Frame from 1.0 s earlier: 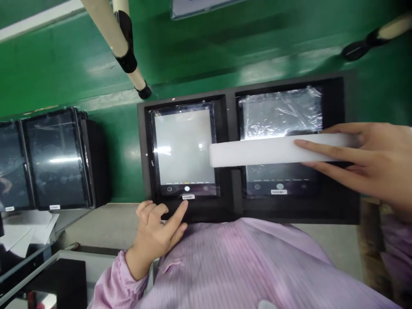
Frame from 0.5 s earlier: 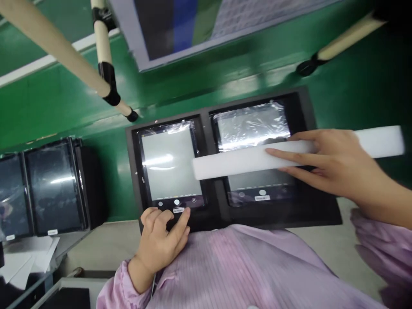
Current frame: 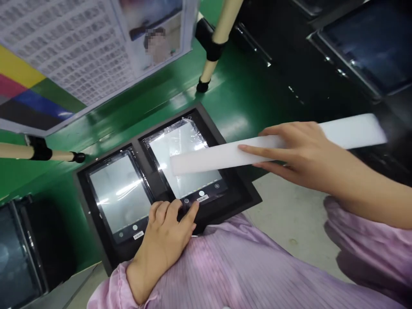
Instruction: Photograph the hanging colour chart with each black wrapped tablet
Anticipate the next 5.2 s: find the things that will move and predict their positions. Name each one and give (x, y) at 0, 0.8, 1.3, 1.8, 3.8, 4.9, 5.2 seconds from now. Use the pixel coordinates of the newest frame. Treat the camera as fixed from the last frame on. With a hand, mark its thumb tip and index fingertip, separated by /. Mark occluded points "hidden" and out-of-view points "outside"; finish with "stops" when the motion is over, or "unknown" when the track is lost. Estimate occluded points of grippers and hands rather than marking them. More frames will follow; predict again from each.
white foam strip: (280, 148) (311, 159) (271, 146) (245, 137) hidden hidden hidden
black foam tray with two tablets: (161, 185) (161, 185) (161, 185) (161, 185) outside outside outside
black wrapped tablet: (13, 257) (13, 257) (13, 257) (13, 257) hidden (47, 237) (45, 242)
flat black foam tray: (48, 240) (48, 240) (48, 240) (48, 240) hidden (22, 255) (19, 261)
left hand: (187, 218)/(196, 203) (201, 209)/(203, 194) (164, 238)/(168, 222) (153, 241)/(149, 224) outside outside outside
right hand: (251, 159)/(235, 149) (285, 164)/(276, 154) unknown

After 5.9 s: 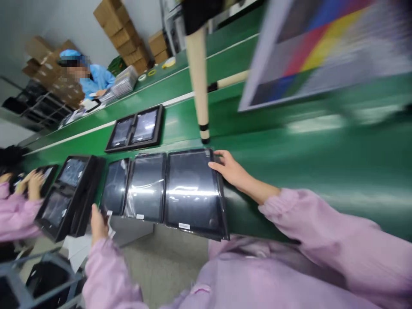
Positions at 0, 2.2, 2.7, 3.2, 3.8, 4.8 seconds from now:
black foam tray with two tablets: (134, 129) hidden (142, 177) (152, 176) stops
black wrapped tablet: (115, 187) (268, 193) stops
black wrapped tablet: (146, 187) (382, 200) stops
black wrapped tablet: (193, 192) outside stops
flat black foam tray: (161, 193) (373, 201) stops

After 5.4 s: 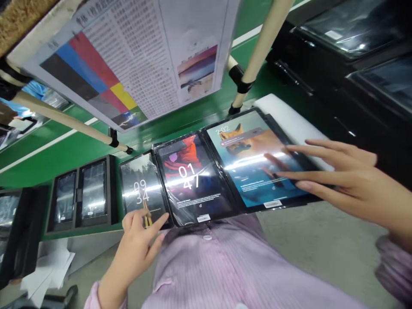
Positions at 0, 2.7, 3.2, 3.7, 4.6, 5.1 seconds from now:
left hand: (157, 231)/(166, 216) (204, 226)/(208, 208) (169, 240)/(177, 224) (174, 235)/(178, 222) (172, 229)/(177, 214) (183, 227)/(188, 212)

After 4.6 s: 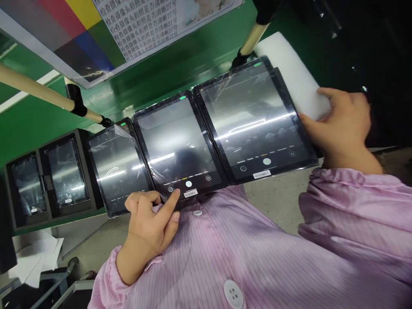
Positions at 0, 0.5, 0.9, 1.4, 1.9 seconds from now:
left hand: (171, 210)/(176, 192) (184, 204)/(188, 188) (209, 200)/(211, 182) (196, 208)/(201, 191) (207, 200)/(209, 181)

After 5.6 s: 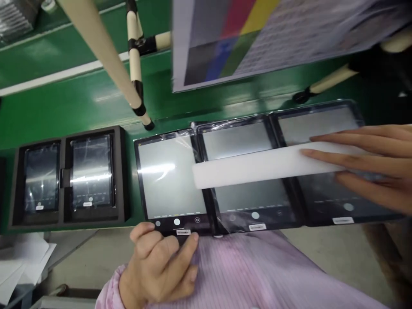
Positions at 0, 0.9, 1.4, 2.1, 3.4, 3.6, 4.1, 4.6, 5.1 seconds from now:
white foam strip: hidden outside outside outside (373, 143) stops
black wrapped tablet: (173, 183) (173, 183) (173, 183) (173, 183) (173, 183) (173, 183) (173, 183) (174, 194) (299, 262)
left hand: (189, 261)/(195, 237) (279, 253)/(282, 237) (328, 250)/(330, 234) (394, 244)/(395, 219) (239, 255)/(254, 230) (201, 259)/(206, 235) (174, 233)/(166, 211) (135, 216)/(133, 198) outside/(150, 263)

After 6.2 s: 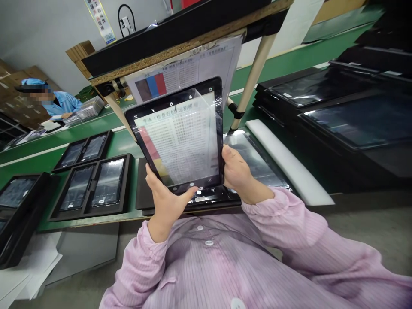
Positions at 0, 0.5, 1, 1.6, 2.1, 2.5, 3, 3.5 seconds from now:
black wrapped tablet: (178, 139) (172, 154) (158, 167) (152, 176) (144, 179) stops
black wrapped tablet: (205, 194) (205, 194) (205, 194) (199, 175) (197, 175) (196, 170) (182, 145) (181, 144)
left hand: (195, 185)/(146, 164) (141, 178)/(136, 166) (131, 186)/(129, 176) (132, 183)/(133, 180) (174, 203)/(184, 204) (167, 203)/(173, 194) (189, 189)/(145, 166) (192, 185)/(146, 169)
right hand: (222, 144)/(206, 149) (210, 146)/(205, 106) (189, 144)/(184, 114) (193, 134)/(202, 142) (201, 132)/(203, 136) (225, 148)/(216, 133) (224, 133)/(202, 132) (222, 135)/(198, 135)

